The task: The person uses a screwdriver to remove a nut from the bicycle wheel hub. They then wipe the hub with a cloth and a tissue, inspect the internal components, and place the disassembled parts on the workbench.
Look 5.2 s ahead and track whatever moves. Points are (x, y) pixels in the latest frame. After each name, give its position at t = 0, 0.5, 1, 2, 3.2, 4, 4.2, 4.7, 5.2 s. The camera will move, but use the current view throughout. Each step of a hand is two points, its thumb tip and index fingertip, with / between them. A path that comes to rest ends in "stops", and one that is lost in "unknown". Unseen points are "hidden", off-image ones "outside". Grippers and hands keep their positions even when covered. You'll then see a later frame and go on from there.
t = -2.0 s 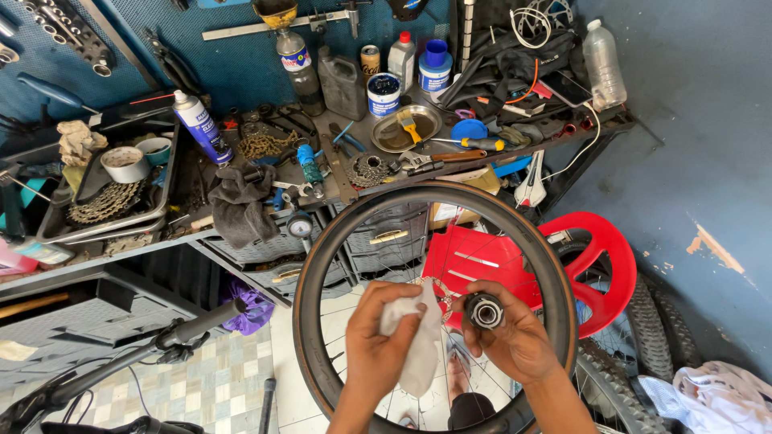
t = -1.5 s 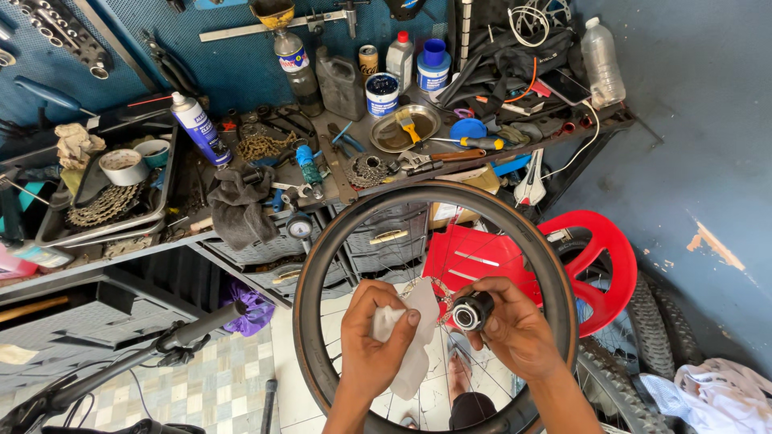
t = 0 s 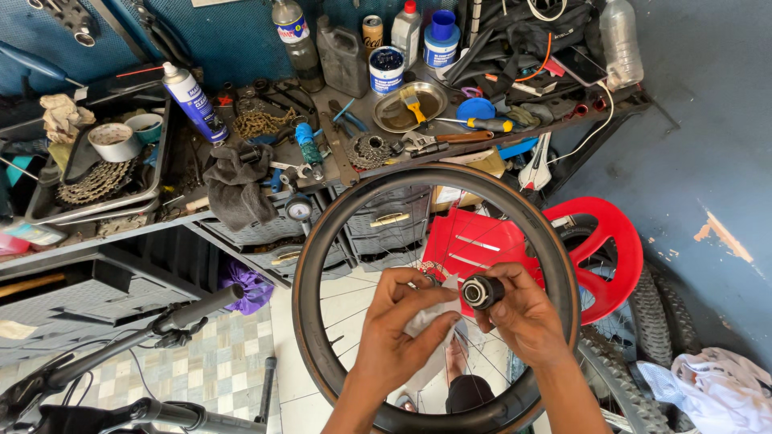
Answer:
white tissue: (432, 328) (438, 342) (415, 325) (418, 272) (510, 118) (511, 91) stops
black freehub body with silver ring: (481, 292) (480, 292) (519, 290) (454, 274) (533, 108) (468, 182) (458, 222) (461, 249) (472, 257)
black freehub body with greasy end: hidden hidden hidden hidden (237, 163) (402, 187) (419, 219) (423, 253) (431, 261)
small silver spacer sleeve: hidden hidden (410, 286) (405, 227) hidden (368, 164) (384, 191) (382, 220) (389, 226)
left hand: (453, 321)/(450, 295) (462, 326)/(459, 299) (422, 299)/(404, 287) (425, 253)/(405, 232) (245, 174)/(224, 154) (395, 190)/(367, 162) (416, 224)/(385, 188) (419, 260)/(387, 221) (426, 269)/(391, 225)
right hand: (499, 305)/(491, 274) (485, 309)/(489, 278) (534, 302)/(519, 265) (440, 288)/(442, 264) (516, 113)/(535, 112) (459, 205)/(471, 162) (445, 254)/(461, 201) (449, 290)/(459, 228) (476, 311)/(468, 238)

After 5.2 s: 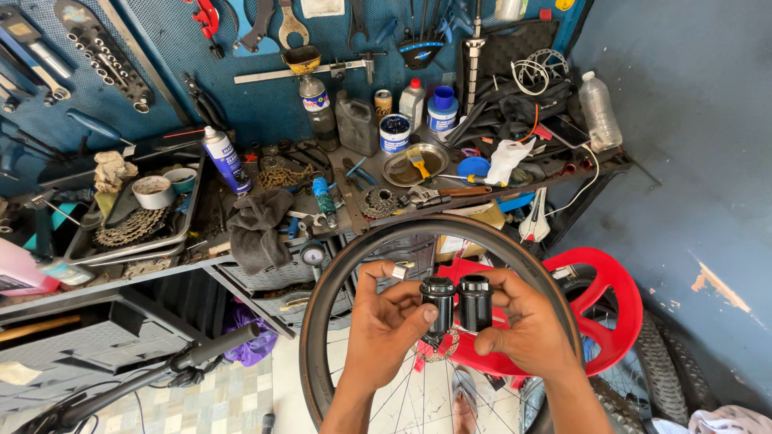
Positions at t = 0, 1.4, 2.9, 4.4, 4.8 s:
small silver spacer sleeve: (399, 271) (396, 284) (399, 288) stops
left hand: (432, 312)/(401, 271) (432, 322)/(399, 281) (435, 327)/(398, 289) (435, 333)/(399, 294) (436, 334)/(399, 294)
right hand: (478, 352)/(471, 286) (489, 364)/(470, 287) (481, 365)/(475, 288) (473, 368)/(473, 291) (474, 366)/(473, 289)

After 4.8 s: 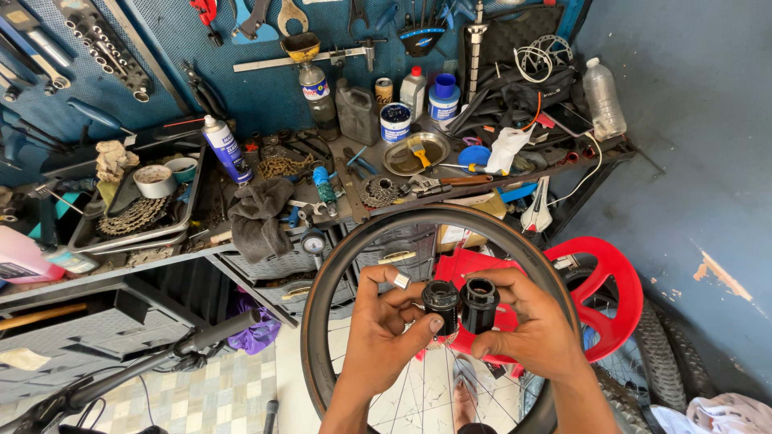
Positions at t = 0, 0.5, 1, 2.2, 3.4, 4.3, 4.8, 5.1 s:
black freehub body with silver ring: (479, 304) (484, 302) (483, 311) (485, 314) stops
small silver spacer sleeve: (402, 281) (406, 286) (413, 296) (416, 302) stops
left hand: (437, 322)/(400, 282) (439, 332)/(405, 288) (437, 332)/(413, 295) (436, 334)/(414, 304) stops
right hand: (474, 354)/(474, 277) (470, 336)/(476, 278) (478, 333)/(471, 286) (484, 330)/(470, 287) stops

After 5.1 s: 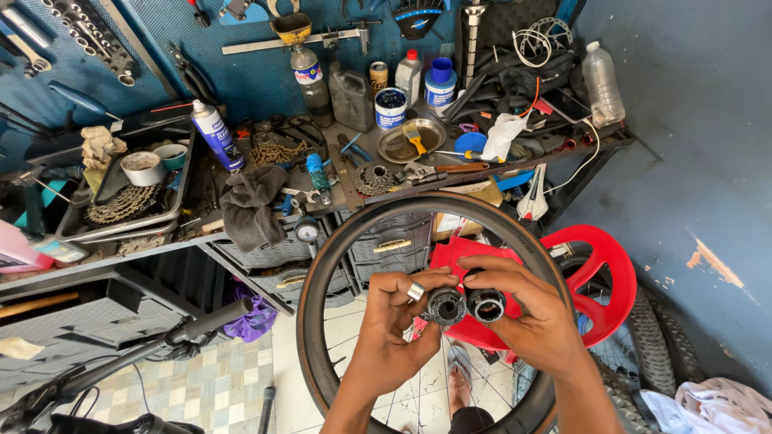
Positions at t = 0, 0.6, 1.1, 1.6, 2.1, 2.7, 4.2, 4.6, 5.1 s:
black freehub body with silver ring: (486, 304) (487, 303) (487, 303) (487, 300) (493, 312) (490, 309) (422, 310) (419, 309) hidden
black freehub body with greasy end: (446, 306) (446, 305) (446, 306) (449, 311) (457, 323) (453, 316) (387, 321) stops
small silver spacer sleeve: (415, 291) (417, 289) (417, 291) (419, 301) (435, 343) (429, 330) (374, 327) stops
left hand: (436, 324)/(413, 295) (437, 324)/(415, 292) (438, 324)/(415, 291) (441, 327)/(419, 301) (448, 342)/(423, 336) (440, 334)/(421, 324) (392, 346)/(373, 323) stops
right hand: (486, 315)/(471, 280) (488, 317)/(471, 279) (490, 316)/(472, 280) (493, 317)/(475, 288) (492, 326)/(481, 303) (500, 329)/(477, 296) (431, 312)/(427, 304) (432, 315)/(431, 312) (427, 314)/(428, 312)

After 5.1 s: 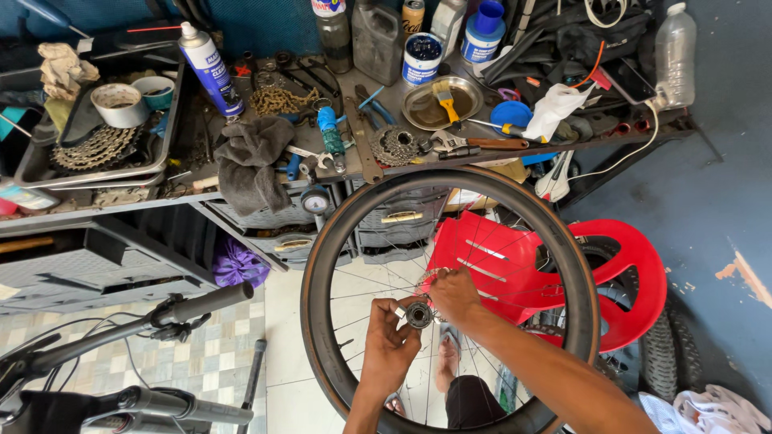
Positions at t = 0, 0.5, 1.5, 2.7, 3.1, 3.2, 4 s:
black freehub body with silver ring: hidden hidden (517, 194) (479, 125) stops
black freehub body with greasy end: (417, 315) (423, 314) (419, 153) (414, 137) stops
small silver spacer sleeve: (399, 315) (405, 312) hidden hidden (453, 195) (451, 196) hidden
left hand: (417, 336)/(400, 312) (421, 334)/(407, 311) (424, 174)/(407, 151) (430, 168)/(416, 154) (446, 199)/(450, 200) (443, 201)/(447, 202) (408, 225)/(409, 226)
right hand: (444, 295)/(444, 292) (452, 297)/(454, 289) (505, 208)/(515, 174) (488, 167)/(503, 141) (456, 201)/(456, 181) (454, 200)/(453, 184) (435, 157)/(434, 147)

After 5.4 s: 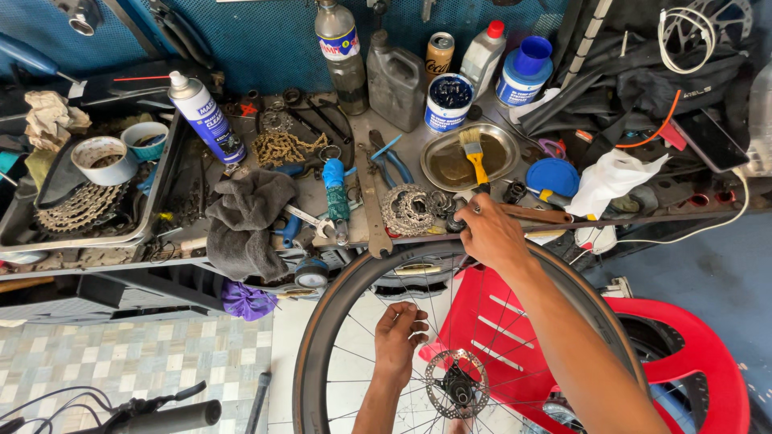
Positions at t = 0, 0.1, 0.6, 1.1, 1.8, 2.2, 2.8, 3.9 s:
left hand: (412, 309)/(414, 311) (412, 309)/(414, 311) (418, 310)/(421, 312) (419, 311)/(422, 314) (417, 313)/(420, 315) (417, 313)/(420, 316) (417, 313)/(419, 316) (422, 320)/(424, 323)
right hand: (467, 234)/(460, 219) (467, 233)/(461, 219) (481, 209)/(477, 197) (523, 193)/(524, 187) (528, 195)/(527, 178) (533, 199)/(520, 186) (531, 202)/(520, 189) (515, 224)/(528, 217)

